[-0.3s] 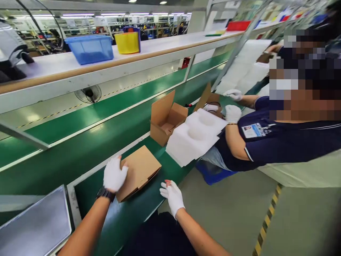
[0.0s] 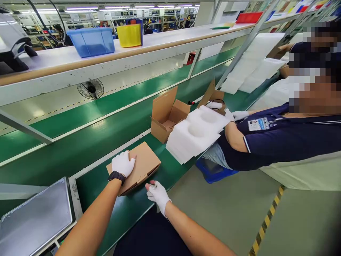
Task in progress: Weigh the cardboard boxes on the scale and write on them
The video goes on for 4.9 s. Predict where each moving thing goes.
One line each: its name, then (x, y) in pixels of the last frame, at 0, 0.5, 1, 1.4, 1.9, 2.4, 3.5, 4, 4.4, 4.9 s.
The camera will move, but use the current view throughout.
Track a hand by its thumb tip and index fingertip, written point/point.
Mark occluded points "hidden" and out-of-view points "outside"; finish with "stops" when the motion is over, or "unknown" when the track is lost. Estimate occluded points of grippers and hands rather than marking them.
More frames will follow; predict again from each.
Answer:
closed brown cardboard box: (135, 168) (135, 166) (135, 165) (134, 163) (135, 160) (134, 158) (124, 177) (20, 236) (31, 223) (38, 214)
white marker pen: hidden hidden hidden hidden hidden (164, 160) hidden (99, 173) (109, 204) (117, 233)
left hand: (135, 155)/(128, 152) (134, 154)/(127, 152) (134, 152)/(127, 151) (143, 167)/(135, 151) (144, 179)/(140, 154) (141, 174)/(141, 153) (108, 183)/(104, 184) outside unknown

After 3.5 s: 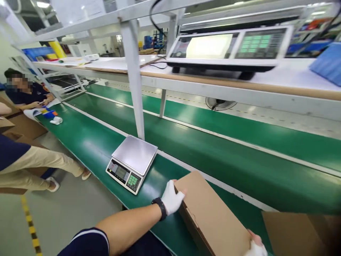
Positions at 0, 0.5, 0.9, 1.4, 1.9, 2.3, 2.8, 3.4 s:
closed brown cardboard box: (212, 217) (149, 164) (144, 154) (140, 148) stops
white marker pen: hidden (203, 187) (173, 203) (150, 216) (165, 165) (141, 140) stops
left hand: (186, 192)/(178, 183) (133, 147)/(135, 148) unknown

